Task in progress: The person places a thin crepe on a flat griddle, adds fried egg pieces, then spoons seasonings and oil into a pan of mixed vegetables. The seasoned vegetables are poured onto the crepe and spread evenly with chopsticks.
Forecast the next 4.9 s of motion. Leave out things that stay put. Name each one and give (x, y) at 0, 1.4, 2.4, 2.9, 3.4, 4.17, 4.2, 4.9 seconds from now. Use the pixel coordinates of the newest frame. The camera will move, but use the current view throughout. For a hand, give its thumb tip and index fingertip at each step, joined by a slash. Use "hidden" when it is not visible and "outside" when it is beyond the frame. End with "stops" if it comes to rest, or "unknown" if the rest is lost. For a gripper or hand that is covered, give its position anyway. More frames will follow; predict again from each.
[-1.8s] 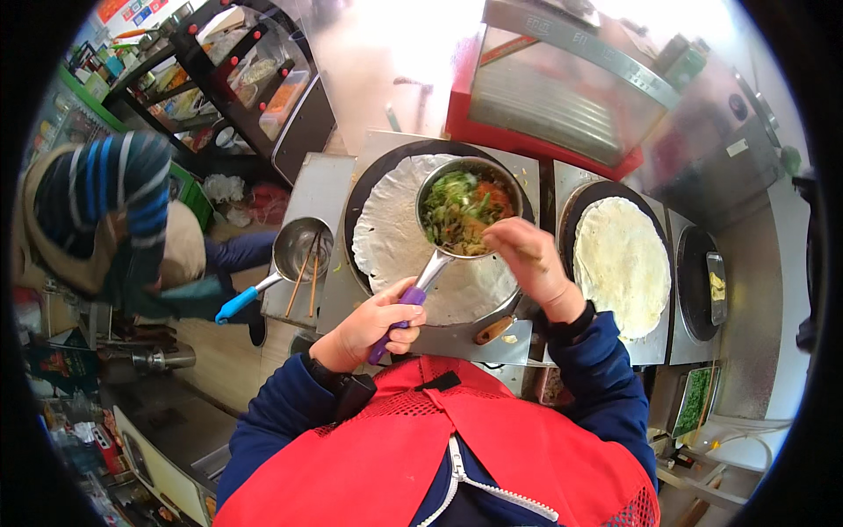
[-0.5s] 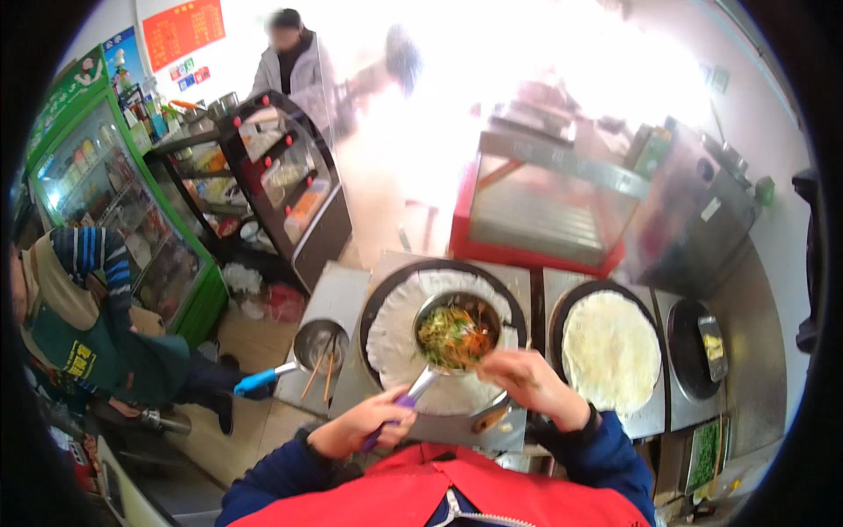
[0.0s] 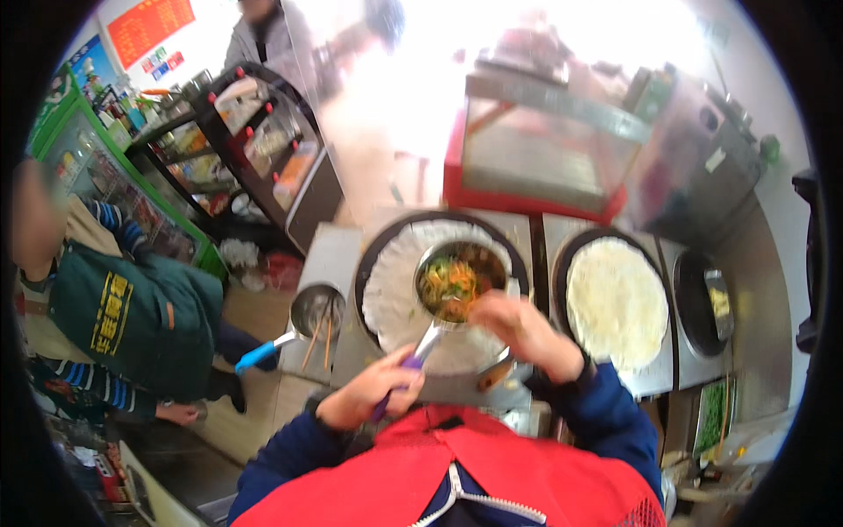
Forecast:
pair of wooden chopsticks: (490, 314) (493, 333) (492, 305) (502, 301) (503, 298) (506, 324) (507, 337) (508, 329)
left hand: (413, 379)/(424, 348) (406, 396)/(420, 361) (414, 385)/(425, 352) stops
right hand: (489, 318)/(486, 316) (490, 338)/(484, 332) (500, 322)/(494, 316) (499, 321)/(493, 312) (496, 319)/(489, 311) (498, 314)/(490, 306) (497, 321)/(487, 314) (487, 328)/(482, 325)

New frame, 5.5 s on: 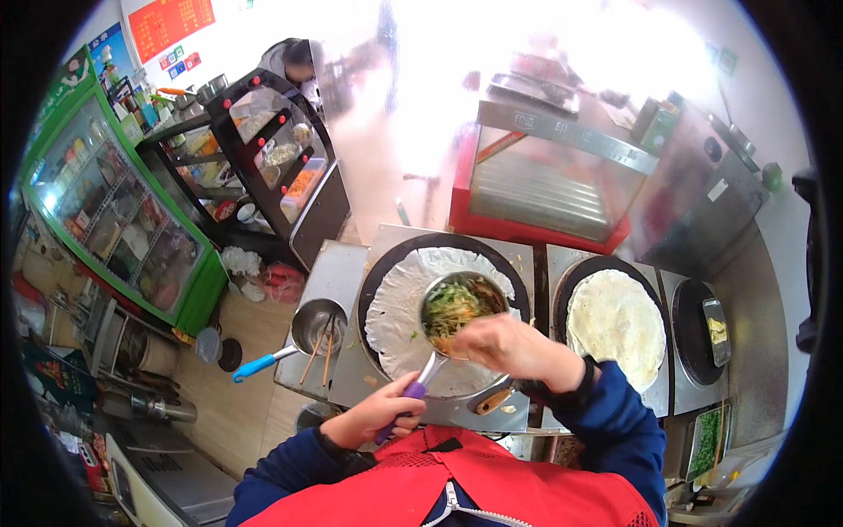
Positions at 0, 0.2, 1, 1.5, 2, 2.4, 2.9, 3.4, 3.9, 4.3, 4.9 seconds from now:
steel saucepan with purple handle: (464, 314) (453, 315) (445, 320) (452, 322) (463, 319) (468, 324) (440, 305) (456, 307) (462, 309) (445, 316) (458, 305)
pair of wooden chopsticks: (472, 345) (501, 275) (525, 336) (532, 311) (527, 302) (486, 264) (495, 341) (486, 328) (501, 314) (525, 309) (495, 333)
shredded mixed vegetables: (458, 311) (451, 318) (442, 323) (451, 326) (461, 323) (470, 324) (435, 303) (453, 303) (456, 310) (441, 318) (454, 307)
left hand: (420, 408)/(428, 380) (414, 403)/(420, 376) (424, 408)/(429, 377) (417, 412)/(426, 381) (416, 412)/(425, 378) (413, 413)/(421, 381) (397, 394)/(397, 365) (385, 389)/(391, 362) (405, 404)/(415, 370) (401, 409)/(412, 375) (408, 402)/(417, 372)
right hand: (471, 341)/(468, 337) (490, 280)/(491, 282) (503, 320)/(498, 326) (505, 309)/(504, 320) (497, 305)/(498, 310) (476, 275)/(480, 279) (506, 324)/(498, 332) (475, 324)/(478, 328) (483, 315)/(485, 323) (490, 307)/(492, 316) (480, 328)/(486, 330)

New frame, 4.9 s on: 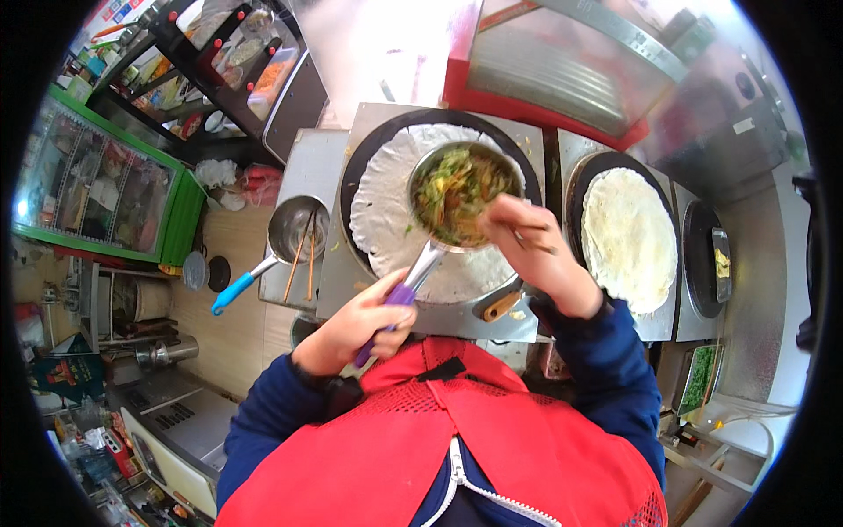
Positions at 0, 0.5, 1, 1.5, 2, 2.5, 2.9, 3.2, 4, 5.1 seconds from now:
steel saucepan with purple handle: (465, 195) (478, 214) (454, 186) (475, 186) (464, 185) (483, 206) (454, 186) (466, 185) (462, 190) (450, 189)
pair of wooden chopsticks: (514, 232) (468, 168) (522, 225) (514, 204) (511, 208) (485, 148) (522, 218) (529, 202) (508, 211) (533, 244)
shredded mixed vegetables: (460, 196) (475, 224) (438, 188) (466, 188) (457, 187) (479, 213) (439, 191) (458, 185) (456, 192) (447, 191)
left hand: (409, 321)/(416, 278) (416, 327)/(424, 283) (423, 309)/(424, 269) (426, 313)/(431, 267) (414, 314)/(420, 266) (423, 323)/(431, 279) (423, 310)/(423, 268) (437, 305)/(443, 260) (412, 317)/(422, 270) (410, 311)/(422, 262)
right hand: (495, 226)/(502, 228) (471, 187)/(478, 185) (538, 208)/(531, 216) (506, 203)/(508, 215) (500, 197)/(504, 210) (485, 162)/(489, 160) (537, 202)/(532, 211) (545, 197)/(536, 203) (501, 216)/(500, 212) (512, 223)/(505, 218)

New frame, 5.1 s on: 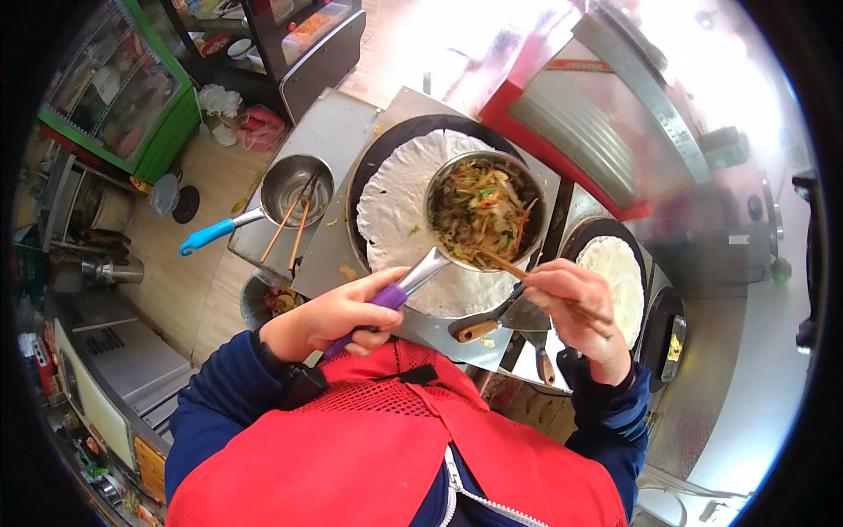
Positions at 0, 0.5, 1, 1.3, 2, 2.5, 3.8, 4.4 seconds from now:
steel saucepan with purple handle: (485, 211) (485, 212) (486, 208) (500, 223) (481, 202) (503, 221) (479, 214) (478, 222)
pair of wooden chopsticks: (547, 290) (552, 287) (552, 282) (533, 256) (520, 266) (533, 247) (531, 267) (564, 268)
shredded mixed vegetables: (481, 212) (481, 211) (485, 208) (490, 219) (467, 198) (496, 219) (473, 211) (474, 222)
left hand: (411, 318)/(428, 271) (409, 321)/(426, 274) (410, 315)/(425, 269) (419, 326)/(435, 280) (426, 319)/(428, 270) (435, 328)/(440, 277) (432, 325)/(434, 278) (426, 330)/(429, 278)
right hand: (533, 264)/(530, 258) (534, 268)/(533, 264) (534, 261)/(538, 255) (514, 257)/(513, 253) (544, 260)/(533, 263) (530, 245)/(526, 245) (551, 260)/(541, 263) (537, 240)/(534, 248)

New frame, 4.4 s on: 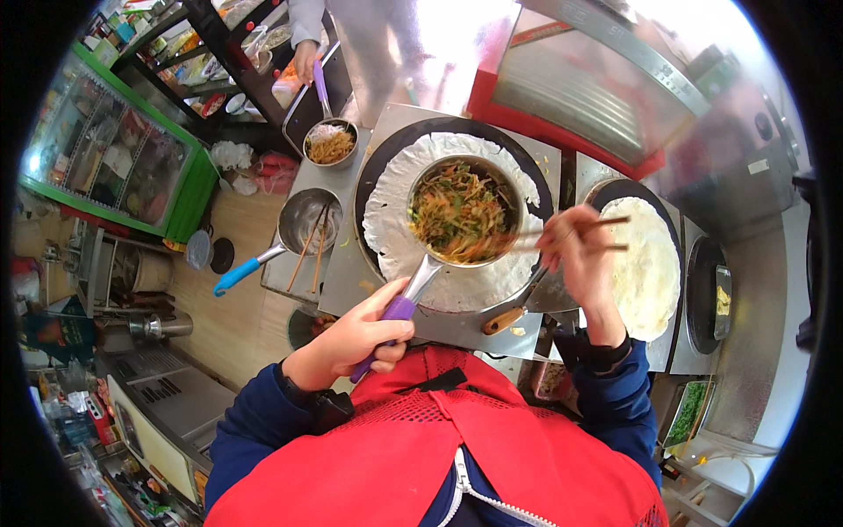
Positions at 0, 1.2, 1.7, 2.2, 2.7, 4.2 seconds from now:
steel saucepan with purple handle: (465, 211) (468, 190) (477, 191) (475, 199) (472, 199) (450, 166)
pair of wooden chopsticks: (566, 237) (534, 239) (533, 237) (527, 235) (532, 209) (500, 232)
shredded mixed vegetables: (461, 212) (455, 189) (470, 191) (467, 200) (463, 200) (443, 164)
left hand: (431, 323)/(434, 275) (432, 316)/(436, 270) (427, 318)/(433, 272) (420, 324)/(436, 275) (417, 320)/(430, 274) (423, 302)/(413, 251)
right hand: (531, 215)/(530, 224) (556, 221)/(546, 227) (516, 221)/(518, 228) (516, 238)/(512, 238) (528, 228)/(523, 224) (544, 237)/(532, 242)

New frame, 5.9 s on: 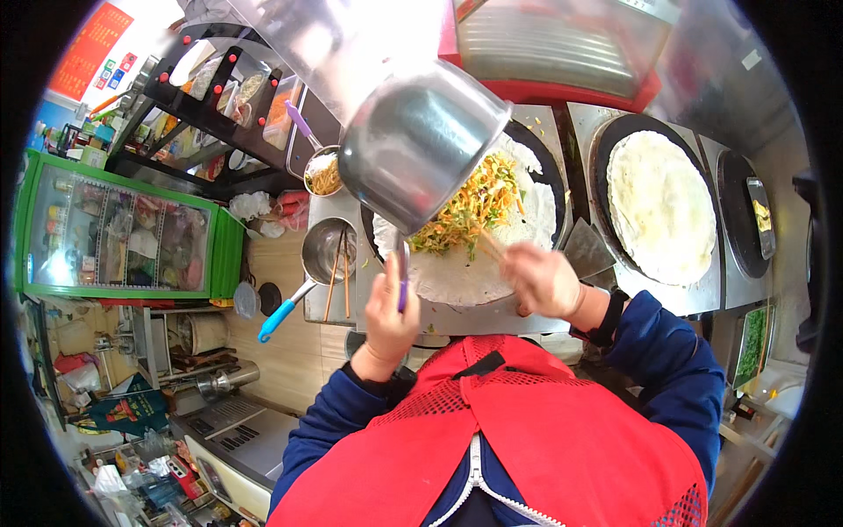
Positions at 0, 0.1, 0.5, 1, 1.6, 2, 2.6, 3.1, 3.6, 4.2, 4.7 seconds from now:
steel saucepan with purple handle: (421, 145) (440, 156) (409, 149) (428, 140) (433, 154) (433, 146) (394, 147) (315, 201) (278, 202) (295, 196) hidden
pair of wooden chopsticks: (498, 250) (524, 227) (526, 189) (565, 154) (502, 246) (551, 195) (549, 201) (496, 179) (473, 219) (501, 233) (529, 206)
shredded mixed vegetables: (472, 204) (472, 204) (472, 204) (472, 204) (472, 204) (472, 204) (472, 204) (452, 202) (423, 207) (429, 210) (443, 208)
left hand: (405, 285)/(391, 250) (425, 294)/(406, 259) (424, 292)/(395, 246) (434, 285)/(408, 237) (429, 295)/(413, 249) (433, 290)/(411, 246) (432, 287)/(395, 243) (385, 324)/(343, 287) (326, 325)/(300, 284) (322, 325)/(302, 280) unknown
right hand: (508, 270)/(508, 268) (515, 229)/(514, 233) (524, 157)/(527, 160) (558, 165)/(560, 162) (494, 255)/(485, 249) (572, 172)/(569, 180) (572, 184)/(569, 191) (495, 172)/(494, 175) (488, 220)/(487, 220) (513, 231)/(511, 233) (562, 206)/(557, 207)

